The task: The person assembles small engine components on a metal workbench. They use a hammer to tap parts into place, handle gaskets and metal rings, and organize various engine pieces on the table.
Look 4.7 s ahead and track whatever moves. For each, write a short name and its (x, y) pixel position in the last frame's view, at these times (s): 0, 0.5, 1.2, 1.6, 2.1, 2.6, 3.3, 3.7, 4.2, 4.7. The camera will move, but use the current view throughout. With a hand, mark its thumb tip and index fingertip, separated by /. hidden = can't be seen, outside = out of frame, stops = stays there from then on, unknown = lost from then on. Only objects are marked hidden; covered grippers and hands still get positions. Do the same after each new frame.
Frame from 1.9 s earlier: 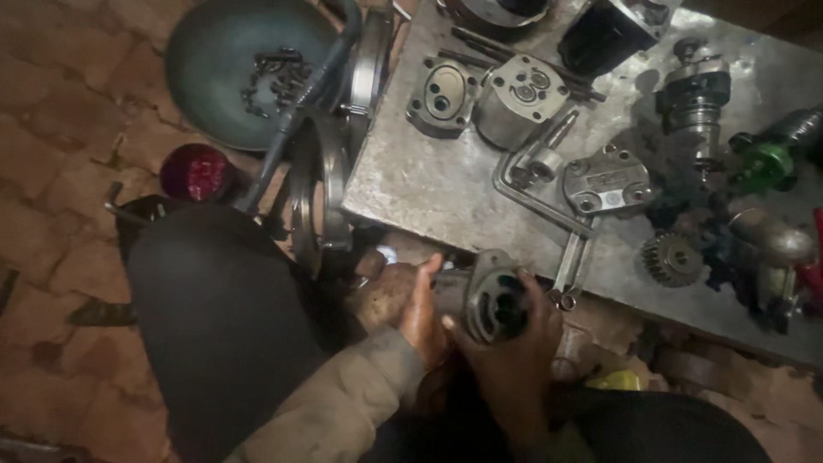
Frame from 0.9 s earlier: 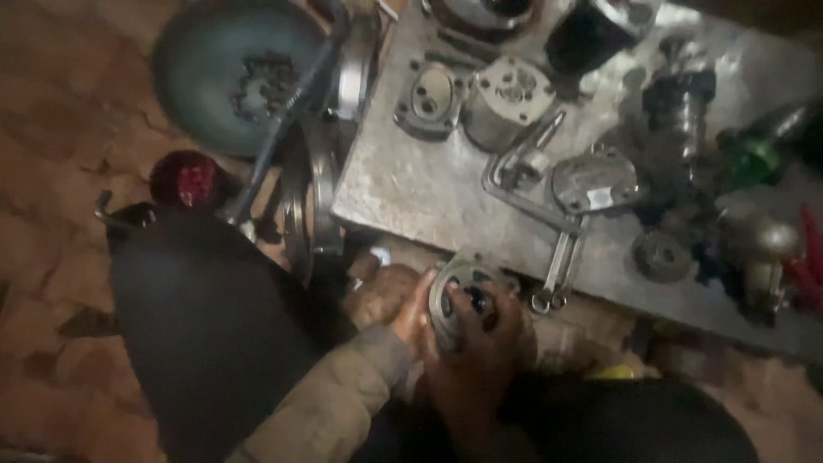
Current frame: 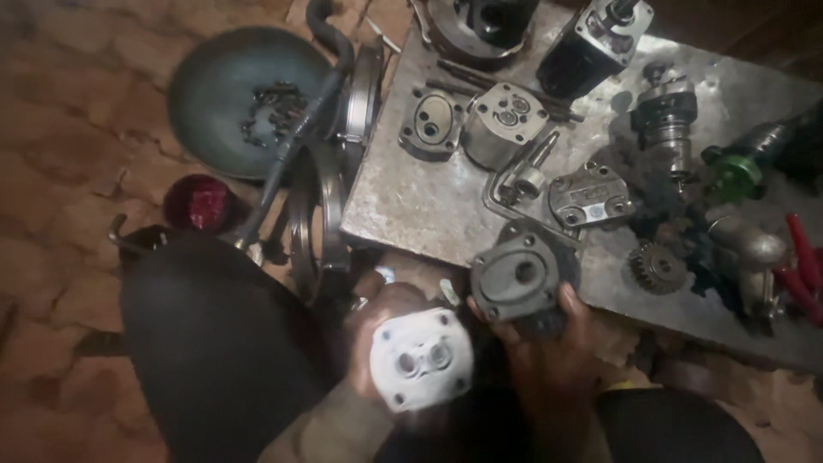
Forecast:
aluminium gear pump housing: (420, 358) (408, 370) (421, 307) (623, 139) (695, 131) (640, 204) (557, 214) (559, 189) (536, 251) (503, 101)
flanged pump cover plate: (518, 278) (450, 215) (446, 202) stops
left hand: (385, 318)/(434, 321) (356, 330)/(400, 324) (353, 268)/(404, 253) (555, 87)/(568, 101) (563, 129)/(558, 120) (614, 212)/(607, 113) (544, 203)/(542, 159) (543, 232)/(548, 135) (522, 176)/(549, 192) (432, 34)/(487, 39)
right hand: (568, 300)/(535, 266) (480, 226)/(498, 217) (400, 371)/(473, 247) (655, 153)/(641, 96) (699, 138)/(754, 107) (741, 210)/(666, 187) (653, 192)/(581, 179) (553, 223)/(590, 164) (558, 248)/(570, 181) outside

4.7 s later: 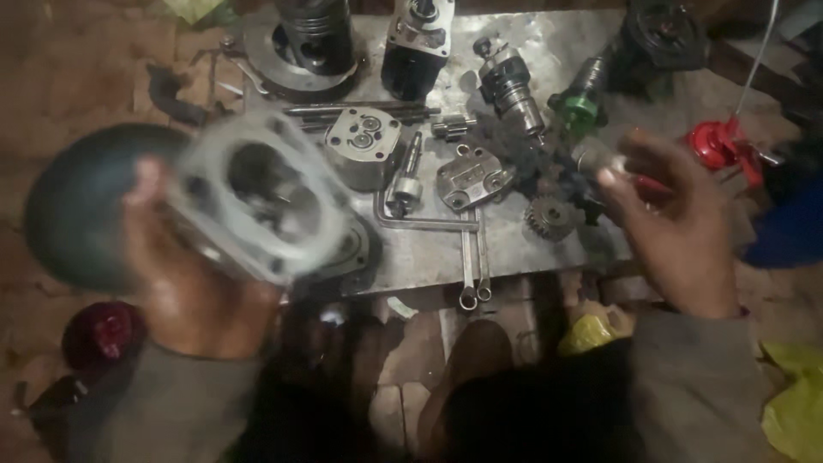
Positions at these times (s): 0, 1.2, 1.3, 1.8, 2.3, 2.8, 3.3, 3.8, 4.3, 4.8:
aluminium gear pump housing: (264, 197) (274, 149) (284, 157) (357, 208) (379, 210) (384, 207) (393, 206) (430, 214) (420, 217) (383, 190)
large hex key: (418, 224) (577, 168) (596, 110) (498, 202) (493, 238) (515, 240) (530, 227) (555, 194) (549, 198) (580, 147)
left hand: (129, 188)/(228, 144) (161, 158)/(220, 118) (172, 163)/(211, 124) (269, 168)/(332, 154) (288, 165)/(333, 156) (300, 167)/(353, 156) (309, 159)/(365, 151) (346, 169)/(399, 161) (342, 166)/(406, 157) (309, 185)/(387, 163)
right hand: (601, 179)/(622, 136) (595, 170)/(557, 175) (623, 122)/(584, 145) (433, 199)/(434, 188) (394, 255)/(390, 212) (408, 247)/(405, 221) (452, 223)/(442, 189) (498, 185)/(459, 127) (420, 183)/(414, 137) (604, 111)/(551, 140)

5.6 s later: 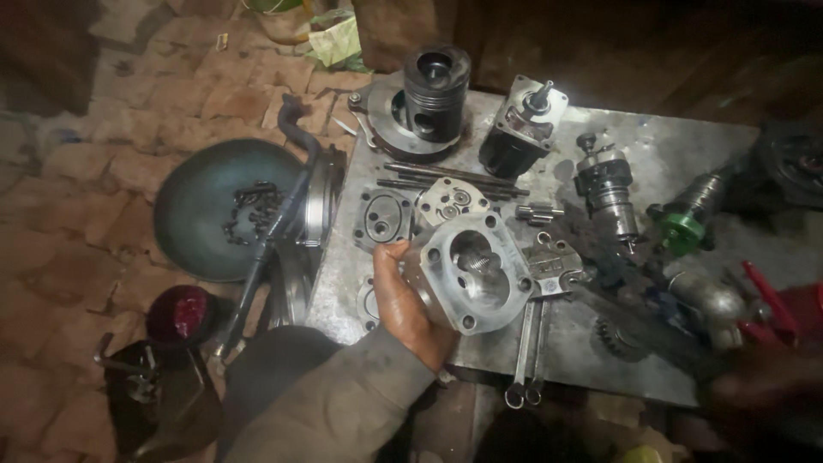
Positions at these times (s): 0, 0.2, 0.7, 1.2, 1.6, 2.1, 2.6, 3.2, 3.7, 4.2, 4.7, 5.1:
aluminium gear pump housing: (468, 273) (479, 292) (486, 298) (488, 300) (475, 295) (488, 292) (504, 309) (632, 279) (607, 288) (579, 335) (484, 352) (482, 320)
large hex key: (649, 328) (578, 339) (535, 343) (545, 331) (533, 338) (673, 285) (600, 277) (754, 267) (681, 237) (613, 273) (496, 302) (500, 281)
figure-eight bushing block: hidden hidden hidden hidden hidden hidden hidden (474, 271) (459, 269) (443, 267) stops
left hand: (400, 239)/(452, 224) (415, 246)/(463, 238) (422, 241)/(474, 244) (425, 244)/(473, 244) (411, 240)/(464, 230) (430, 241)/(469, 240) (451, 255)/(491, 262) (495, 270)/(490, 254) (489, 289)/(486, 234) (415, 221)/(381, 177) (386, 218)/(363, 177) (405, 226)/(383, 188)
right hand: (778, 333)/(706, 317) (712, 339)/(655, 331) (593, 374)/(568, 346) (599, 337)/(559, 343) (622, 375)/(583, 369) (729, 319)/(729, 286) (540, 309)/(558, 285) (658, 272)/(694, 256) (628, 281)/(666, 263) (593, 324)/(618, 301) (510, 359)/(511, 330) (494, 311)/(519, 303)

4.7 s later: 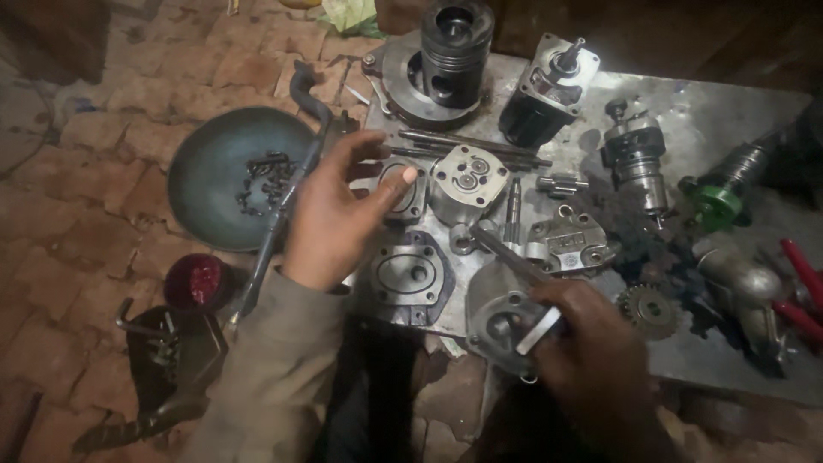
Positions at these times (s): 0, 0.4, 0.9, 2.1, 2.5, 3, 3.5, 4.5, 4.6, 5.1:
aluminium gear pump housing: (509, 322) (509, 288) (502, 300) stops
large hex key: (525, 270) (530, 248) (637, 231) (599, 200) (596, 204) (617, 190) (590, 181) (575, 202) (596, 207) (671, 228)
pump housing with black seal: (467, 184) (467, 184) (485, 173) (440, 116) (461, 127) (464, 129) (468, 131) (476, 127) (479, 128) (487, 137)
left hand: (413, 177)/(387, 134) (433, 185)/(408, 146) (510, 208)/(481, 133) (371, 106)/(418, 87) (394, 111)/(427, 90) (403, 105)/(439, 91) (417, 104)/(440, 86) (419, 108)/(430, 70) (418, 106)/(430, 70) (399, 111)/(445, 84)
right hand: (538, 328)/(540, 298) (522, 279)/(549, 271) (672, 242)/(696, 256) (679, 213)/(693, 216) (613, 217)/(611, 231) (678, 215)/(665, 231) (697, 192)/(689, 206) (659, 231)/(662, 246) (664, 230)/(669, 243) outside/(741, 158)

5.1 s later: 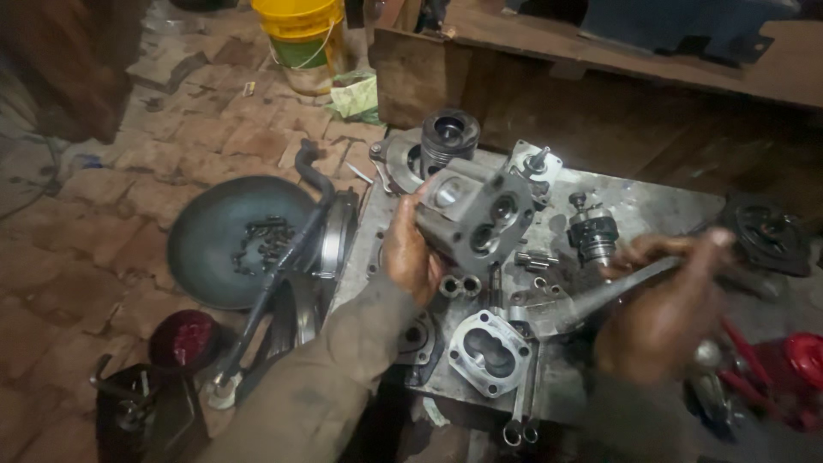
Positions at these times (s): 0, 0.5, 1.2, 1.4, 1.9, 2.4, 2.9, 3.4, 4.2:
large hex key: (617, 291) (563, 301) (561, 346) (561, 358) (569, 361) (572, 349) (574, 335) (582, 279) (630, 291)
pump housing with black seal: (476, 215) (519, 238) (540, 256) (553, 256) (562, 256) (535, 248) (457, 207) (523, 241) (488, 254)
bushing block with gear: hidden (488, 210) (489, 219) (447, 196) (447, 235) hidden hidden hidden hidden
left hand: (410, 190)/(445, 172) (491, 221)/(492, 197) (490, 218)/(487, 199) (451, 197)/(445, 181) (453, 235)/(443, 224) (505, 223)/(508, 216) (428, 184)/(461, 177) (525, 294)/(520, 190) (436, 249)/(496, 248)
right hand: (720, 238)/(660, 242) (546, 247)/(538, 236) (525, 262)/(554, 235) (557, 257)/(546, 259) (567, 251)/(551, 257) (530, 251)/(542, 234) (600, 236)/(576, 234) (535, 250)/(531, 235) (593, 224)/(608, 217)

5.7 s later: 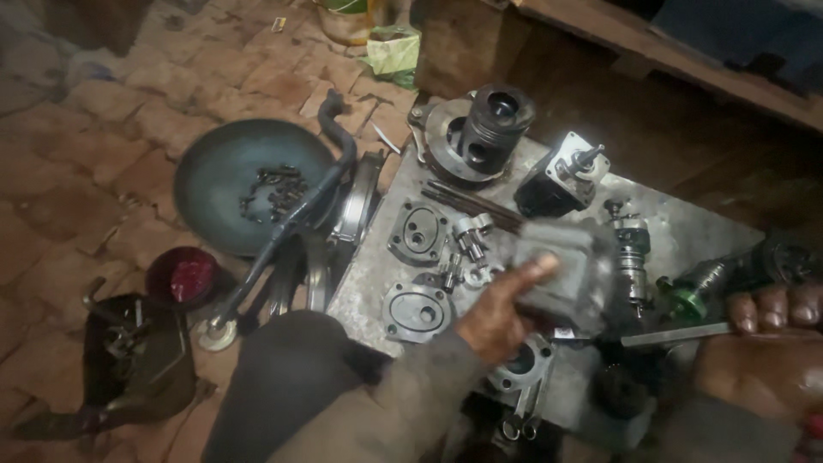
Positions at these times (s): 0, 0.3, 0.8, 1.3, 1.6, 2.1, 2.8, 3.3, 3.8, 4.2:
large hex key: (688, 334) (730, 358) (639, 312) (603, 355) (571, 389) (773, 376) (664, 363) (659, 249) (635, 317) (628, 276)
pump housing with black seal: (563, 273) (570, 296) (561, 292) (541, 247) (595, 266) (555, 282) (596, 344) (557, 266) (546, 271) (565, 280)
left hand: (540, 258)/(564, 255) (519, 271)/(577, 279) (512, 271)/(562, 277) (576, 289)/(514, 189) (577, 339)/(549, 185) (553, 358)/(523, 220) (566, 415)/(561, 268) (556, 323)/(522, 217) (561, 334)/(526, 222) (558, 337)/(530, 225)
right hand: outside/(796, 340) outside (815, 383)/(767, 361) (622, 257)/(593, 248) (619, 263)/(583, 260) (695, 264)/(645, 264) (731, 285)/(679, 270) (717, 221)/(670, 219) (600, 247)/(589, 247) (655, 275)/(664, 273)

